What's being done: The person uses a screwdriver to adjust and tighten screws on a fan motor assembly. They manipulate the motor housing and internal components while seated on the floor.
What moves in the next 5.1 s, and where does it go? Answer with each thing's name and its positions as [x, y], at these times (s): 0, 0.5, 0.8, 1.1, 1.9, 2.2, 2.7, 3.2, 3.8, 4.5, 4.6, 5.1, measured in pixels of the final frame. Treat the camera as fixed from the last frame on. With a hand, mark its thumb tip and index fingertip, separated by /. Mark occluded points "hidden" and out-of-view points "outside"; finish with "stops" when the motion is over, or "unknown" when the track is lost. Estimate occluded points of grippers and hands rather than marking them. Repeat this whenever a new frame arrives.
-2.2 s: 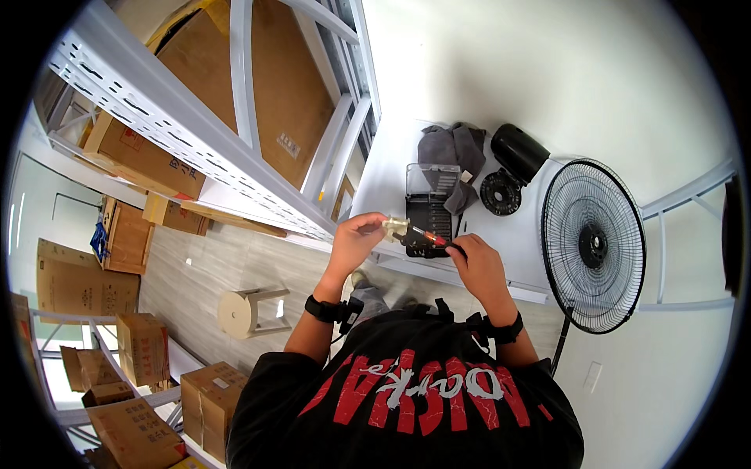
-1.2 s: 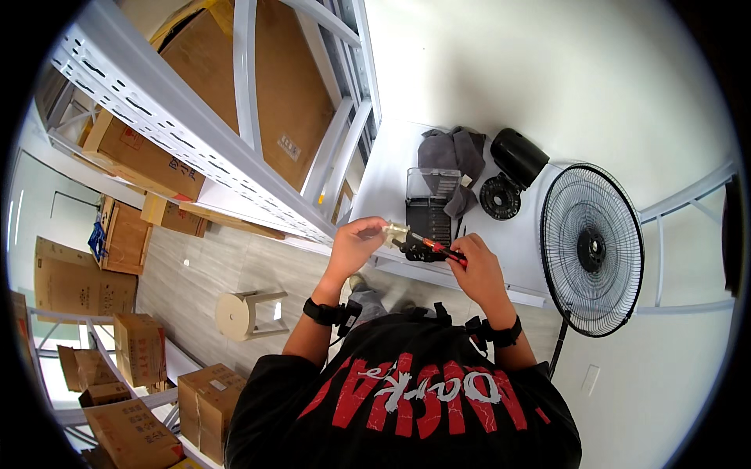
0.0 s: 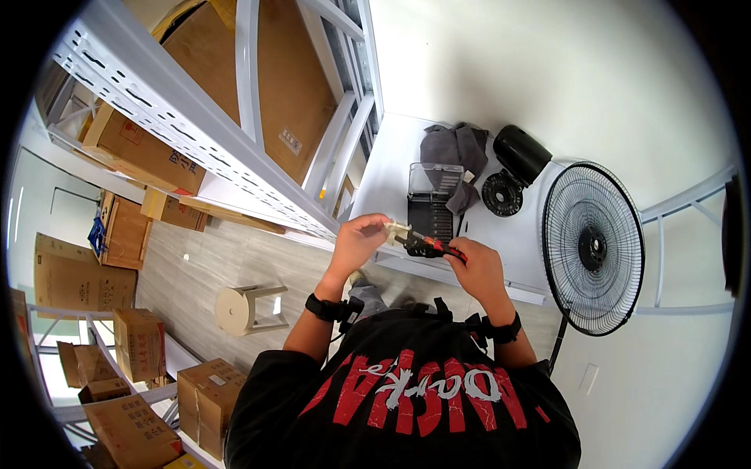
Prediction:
red and black screwdriver: [437, 245] [449, 239] [439, 243] [437, 241] [432, 245] [433, 243] [432, 244] [431, 244] [433, 240] [430, 241] [429, 239] [421, 238]
right hand: [447, 257]/[453, 247] [464, 252]/[467, 240] [453, 257]/[455, 243] [452, 255]/[453, 241] [444, 262]/[447, 249] [445, 259]/[452, 248] [443, 256]/[451, 247] [441, 256]/[452, 246] [446, 252]/[452, 246] [440, 255]/[451, 245] [441, 257]/[451, 245] [432, 258]/[439, 247]

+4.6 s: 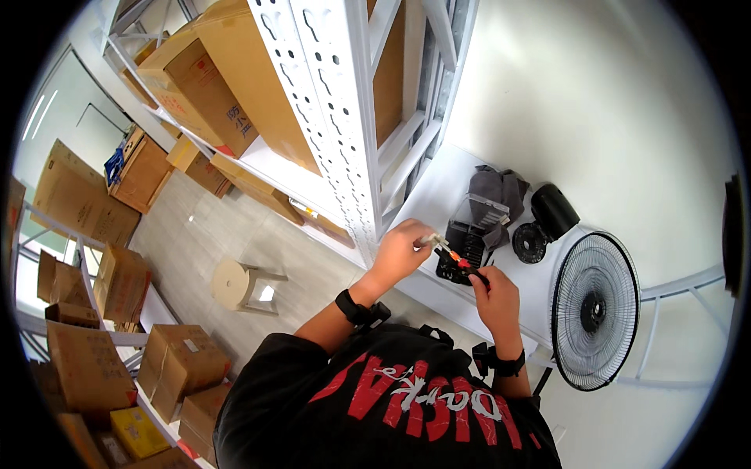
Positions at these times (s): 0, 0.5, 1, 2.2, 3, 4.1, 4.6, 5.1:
red and black screwdriver: [464, 264] [458, 260] [456, 262] [478, 273] [456, 269] stops
cream plastic gearbox with black knob: [433, 240] [434, 236] [434, 237] [445, 230] [450, 228] stops
left hand: [427, 244]/[433, 233] [426, 237]/[429, 227] [428, 236]/[431, 231] [433, 231]/[440, 216] stops
right hand: [470, 283]/[481, 274] [463, 281]/[472, 272] [458, 278]/[467, 267] [481, 293]/[488, 280] [461, 292]/[468, 277] [456, 284]/[469, 278] [455, 288]/[471, 278] [454, 281]/[467, 271]

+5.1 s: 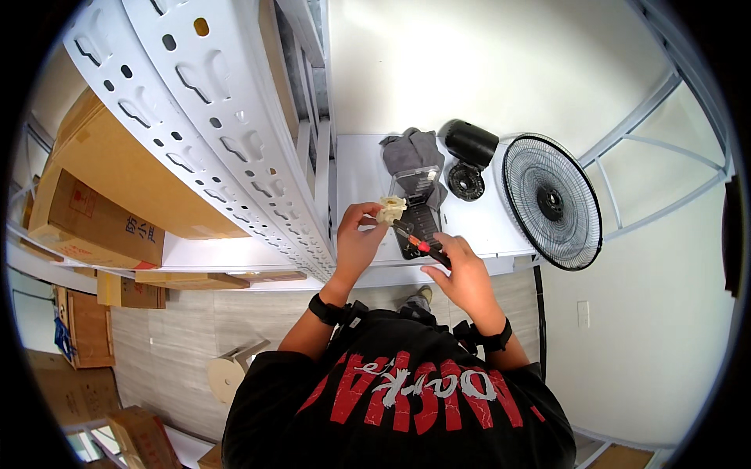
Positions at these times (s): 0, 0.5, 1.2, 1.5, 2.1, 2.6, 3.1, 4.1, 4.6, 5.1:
red and black screwdriver: [424, 246] [424, 249] [425, 247] [422, 247] [424, 250] [423, 252] [423, 254] [433, 239] [423, 241] [423, 268]
cream plastic gearbox with black knob: [392, 210] [392, 212] [390, 212] [390, 213] [394, 216] [394, 216] [395, 220] [394, 255] [404, 256] [408, 284]
right hand: [432, 259]/[439, 243] [434, 261]/[440, 246] [437, 262]/[441, 248] [435, 261]/[438, 250] [434, 264]/[439, 252] [433, 266]/[437, 252] [433, 268]/[438, 256] [426, 256]/[433, 254] [422, 258]/[423, 245] [428, 279]/[428, 271]

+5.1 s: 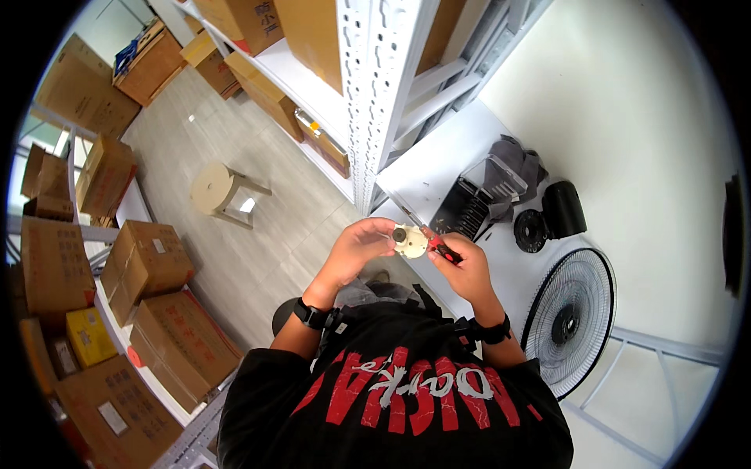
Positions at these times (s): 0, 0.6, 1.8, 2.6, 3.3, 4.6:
red and black screwdriver: [435, 242] [336, 216] [160, 347] [182, 416] [205, 426] [217, 428]
cream plastic gearbox with black knob: [411, 242] [314, 238] [174, 361] [209, 425] [215, 417] [228, 418]
left hand: [391, 247]/[396, 227] [301, 252]/[299, 233] [182, 366]/[178, 371] [212, 410]/[220, 442] [251, 398]/[256, 403] [241, 409]/[246, 407]
right hand: [430, 254]/[435, 249] [339, 231]/[333, 222] [171, 348]/[168, 343] [203, 412]/[191, 417] [208, 415]/[203, 414] [220, 419]/[213, 416]

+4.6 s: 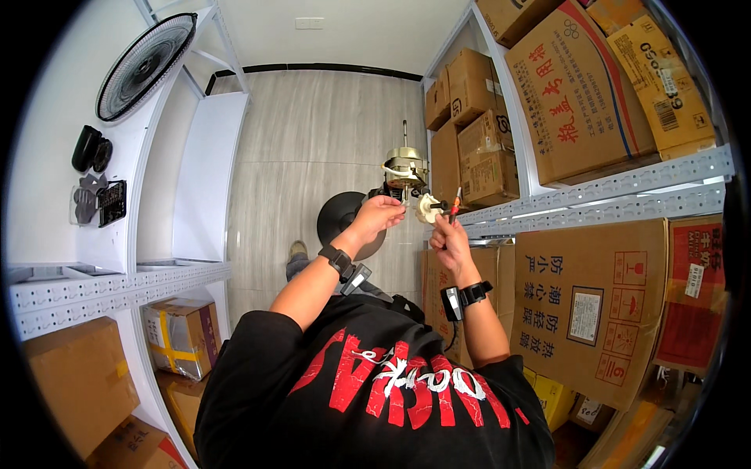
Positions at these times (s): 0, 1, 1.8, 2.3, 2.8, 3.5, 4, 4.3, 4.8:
red and black screwdriver: [455, 209] [451, 203] [447, 197] [438, 194] [430, 196] [428, 197] [426, 201] [433, 195] [424, 193]
cream plastic gearbox with black knob: [428, 209] [422, 203] [417, 208] [411, 207] [405, 210] [402, 210] [399, 210] [402, 201] [401, 189]
left hand: [402, 206]/[400, 204] [403, 207]/[400, 204] [403, 215]/[406, 204] [401, 212]/[397, 203] [393, 214]/[393, 202] [389, 215]/[391, 202] [387, 215]/[388, 202] [389, 201]/[389, 197] [386, 185]/[383, 191]
right hand: [437, 215]/[446, 224] [432, 210]/[443, 218] [427, 211]/[440, 211] [419, 212]/[433, 211] [412, 211]/[421, 209] [408, 213]/[421, 214] [406, 215]/[420, 214] [409, 210]/[425, 212] [404, 206]/[415, 204]

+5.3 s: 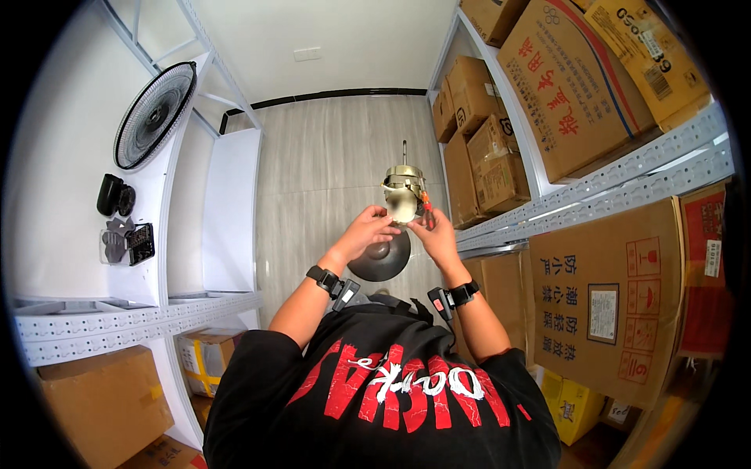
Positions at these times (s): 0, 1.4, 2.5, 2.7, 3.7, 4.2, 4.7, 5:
red and black screwdriver: [427, 206] [423, 200] [418, 241] [365, 241] [157, 236] [156, 246] stops
left hand: [389, 216]/[389, 213] [386, 209]/[385, 207] [271, 243]/[278, 245] [242, 256]/[251, 258] [180, 315]/[184, 310] [182, 326]/[185, 322] stops
right hand: [410, 223]/[423, 224] [406, 216]/[414, 214] [412, 250]/[414, 255] [359, 255]/[363, 257] [162, 248]/[168, 241] stops

